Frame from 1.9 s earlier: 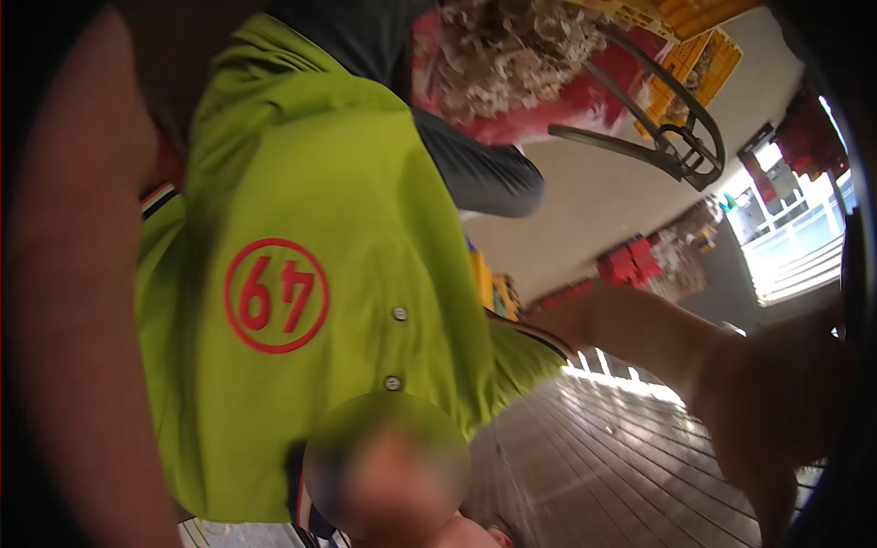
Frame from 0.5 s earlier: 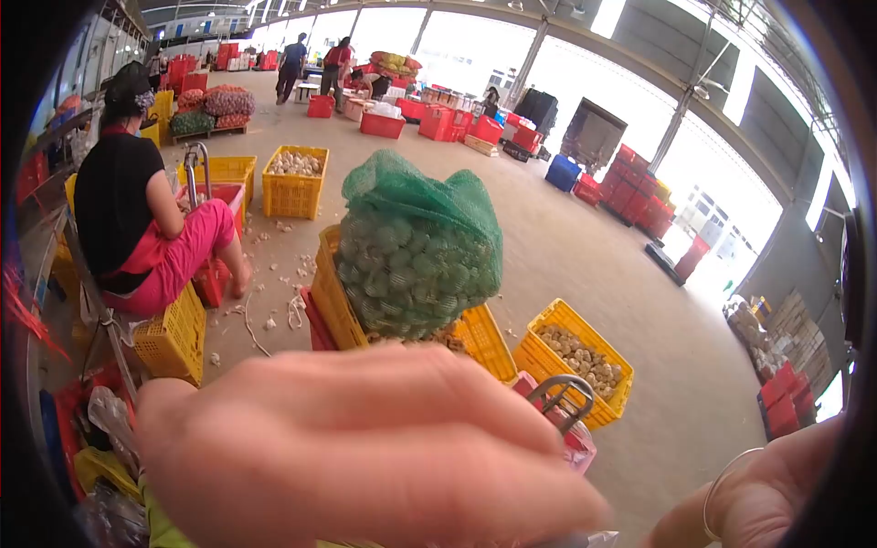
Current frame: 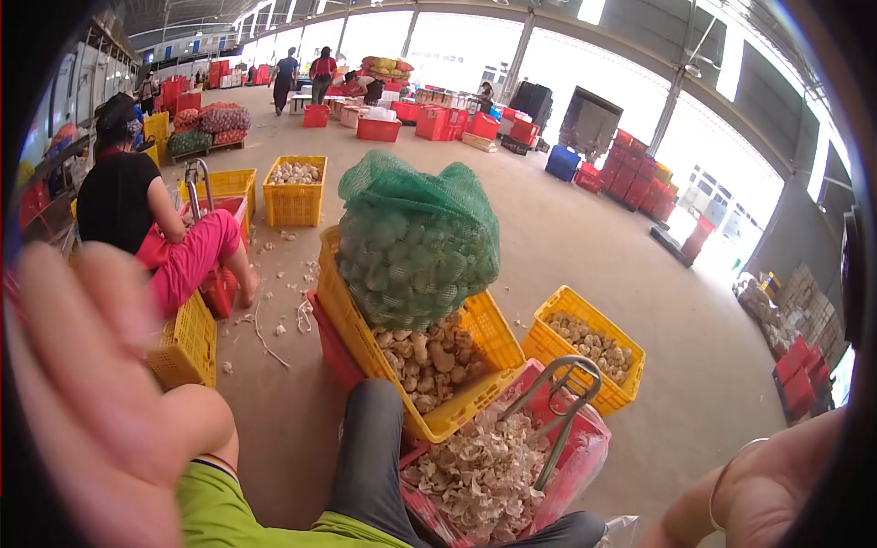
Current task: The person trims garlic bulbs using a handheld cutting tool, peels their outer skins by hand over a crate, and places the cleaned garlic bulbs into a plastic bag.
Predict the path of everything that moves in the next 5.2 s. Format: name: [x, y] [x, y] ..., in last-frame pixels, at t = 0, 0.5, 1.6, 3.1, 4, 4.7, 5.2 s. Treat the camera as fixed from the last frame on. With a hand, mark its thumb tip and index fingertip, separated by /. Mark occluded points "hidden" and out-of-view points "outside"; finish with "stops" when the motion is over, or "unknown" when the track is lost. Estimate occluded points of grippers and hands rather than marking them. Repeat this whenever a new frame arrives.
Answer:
metal garlic cutter: [562, 397] [562, 397] [562, 397] [569, 388] [577, 387] [568, 390] [578, 388]
garlic bulb: hidden hidden hidden [470, 367] [541, 424] [528, 424] [548, 419]
right hand: [740, 449]/[743, 406] [736, 466]/[740, 429] outside/[609, 531] [541, 460]/[551, 458] [554, 465]/[556, 466] [541, 458]/[545, 462] [555, 464]/[555, 466]

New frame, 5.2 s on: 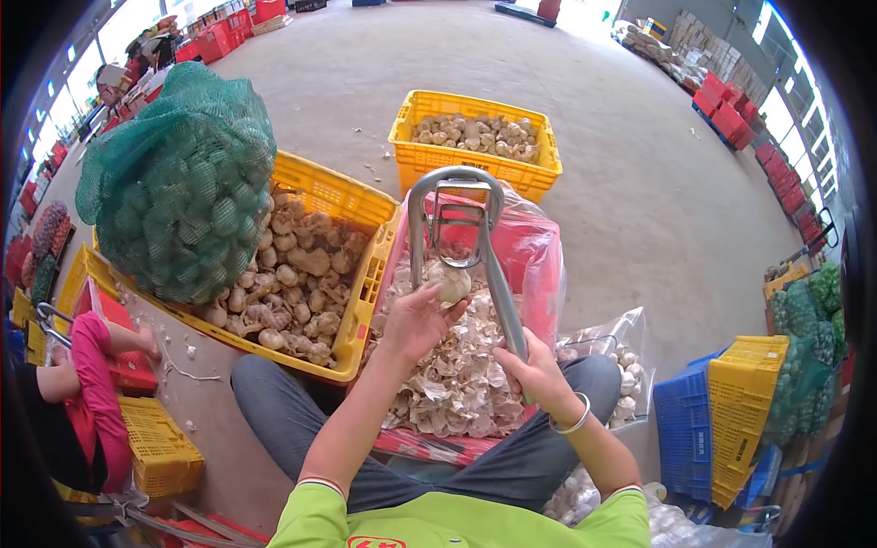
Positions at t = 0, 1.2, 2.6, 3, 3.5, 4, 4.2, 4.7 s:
garlic bulb: [451, 284] [459, 281] [460, 280] [439, 290] [422, 318] [432, 328] [431, 330] [425, 335]
left hand: [429, 278]/[452, 274] [437, 276]/[460, 275] [432, 274]/[460, 277] [415, 286]/[440, 286] [410, 324]/[424, 305] [412, 324]/[413, 315] [421, 328]/[424, 315] [427, 341]/[427, 321]
right hand: [496, 352]/[500, 349] [509, 345]/[513, 348] [491, 354]/[496, 345] [484, 331]/[494, 325] [428, 320]/[426, 296] [427, 341]/[438, 315] [430, 342]/[436, 318] [432, 328]/[439, 323]

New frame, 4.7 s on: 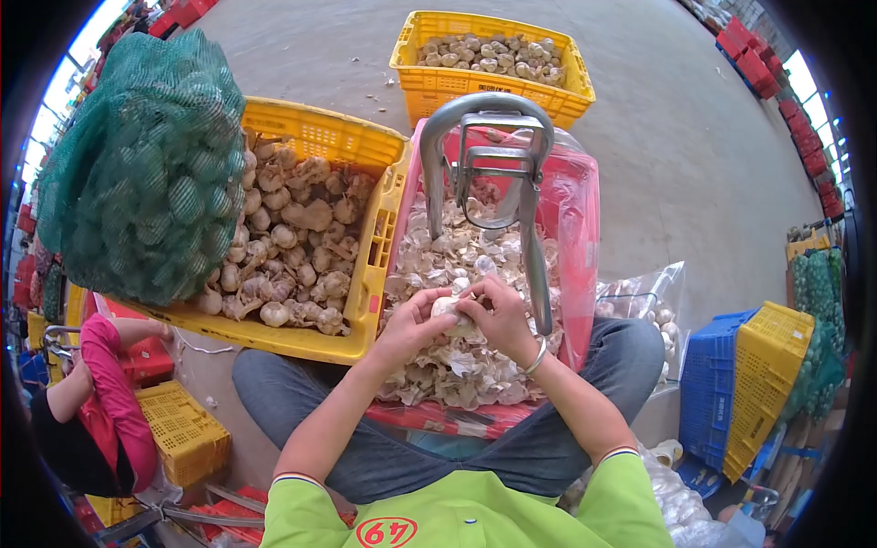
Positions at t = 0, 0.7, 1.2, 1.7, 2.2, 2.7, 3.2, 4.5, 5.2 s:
garlic bulb: [451, 312] [439, 304] [446, 310] [425, 315] [424, 311] [429, 322] [436, 309] hidden [440, 316]
left hand: [455, 321]/[452, 291] [456, 332]/[447, 287] [442, 344]/[433, 295] [430, 346]/[422, 311] [426, 346]/[422, 316] [434, 345]/[428, 320] [414, 315]/[418, 290] [409, 297]/[412, 284] [448, 345]/[445, 300]
right hand: [460, 303]/[467, 295] [463, 300]/[469, 299] [467, 304]/[471, 316] [431, 339]/[432, 322] [433, 336]/[434, 329] [431, 347]/[430, 328] [454, 308]/[451, 317] [415, 348]/[403, 332] [442, 328]/[443, 303]

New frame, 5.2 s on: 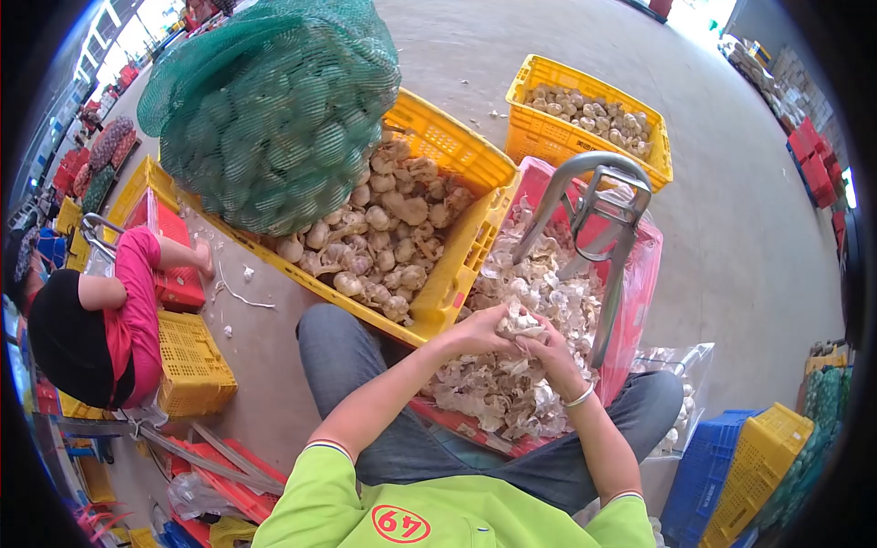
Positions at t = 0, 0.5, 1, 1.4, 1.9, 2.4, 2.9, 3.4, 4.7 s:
garlic bulb: [519, 325] [520, 316] [528, 318] [529, 316] [540, 328] [537, 318] [536, 323] [529, 315] [525, 325]
left hand: [520, 351]/[526, 313] [522, 310]/[528, 304] [511, 298]/[515, 299] [528, 331]/[527, 299] [532, 339]/[542, 309] [533, 322]/[537, 299] [536, 341]/[541, 308] [531, 331]/[530, 301] [524, 332]/[529, 311]
right hand: [522, 334]/[523, 315] [544, 332]/[552, 301] [527, 334]/[539, 298] [541, 317]/[538, 300] [556, 314]/[548, 322] [557, 304]/[545, 307] [546, 317]/[541, 321] [549, 311]/[549, 304] [538, 330]/[538, 329]

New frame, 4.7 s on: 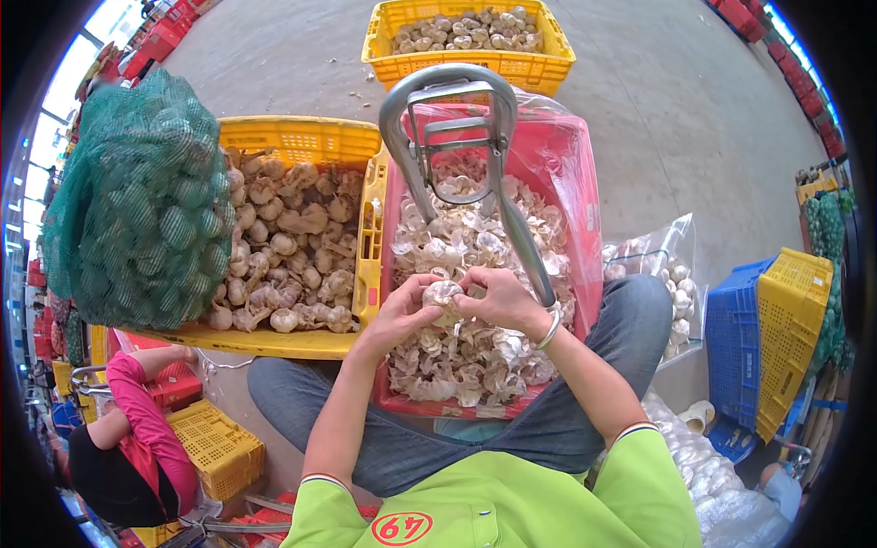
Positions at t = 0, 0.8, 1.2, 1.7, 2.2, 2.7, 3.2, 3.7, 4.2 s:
garlic bulb: [443, 297] [438, 301] [436, 312] [435, 320] [441, 331] [433, 316] [428, 328] [435, 328] [441, 318]
left hand: [442, 308]/[443, 279] [439, 299]/[444, 286] [438, 307]/[448, 295] [442, 310]/[452, 306] [443, 344]/[458, 318] [438, 330]/[445, 308] [431, 335]/[442, 329] [437, 338]/[447, 319] [427, 292]/[437, 295]
right hand: [458, 298]/[461, 294] [456, 299]/[454, 288] [456, 304]/[455, 295] [454, 310]/[455, 301] [460, 290]/[459, 283] [454, 320]/[438, 311] [462, 329]/[445, 323] [456, 301]/[454, 290] [440, 322]/[432, 295]

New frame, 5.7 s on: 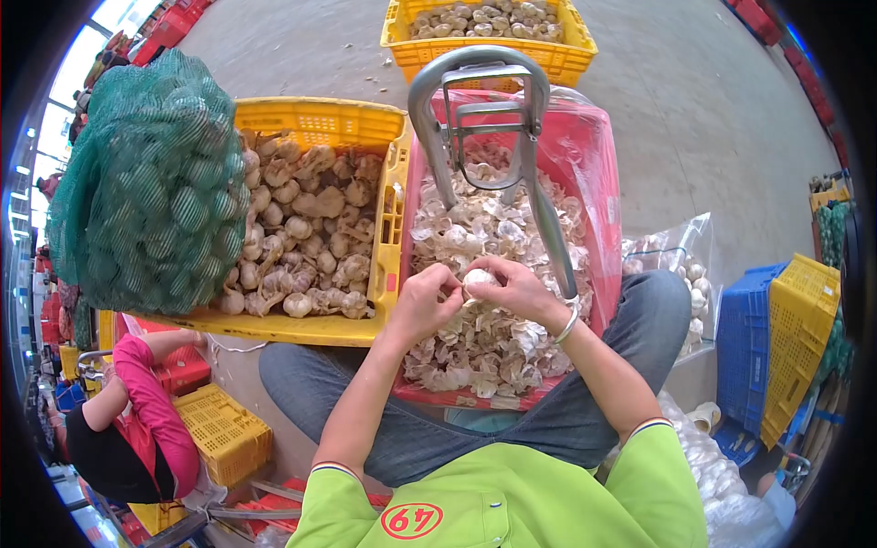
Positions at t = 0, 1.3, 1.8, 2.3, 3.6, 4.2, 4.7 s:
garlic bulb: [481, 284] [470, 267] [468, 280] [473, 279] [469, 268] [469, 267] [472, 276]
left hand: [458, 290]/[451, 286] [460, 268]/[462, 265] [449, 266]/[451, 273] [473, 286]/[470, 251] [467, 283]/[462, 243] [472, 287]/[461, 246] [473, 299]/[468, 258]
right hand: [472, 289]/[472, 274] [481, 268]/[468, 251] [485, 267]/[460, 255] [482, 260]/[469, 262] [492, 252]/[489, 248] [481, 262]/[483, 257] [474, 268]/[477, 271]

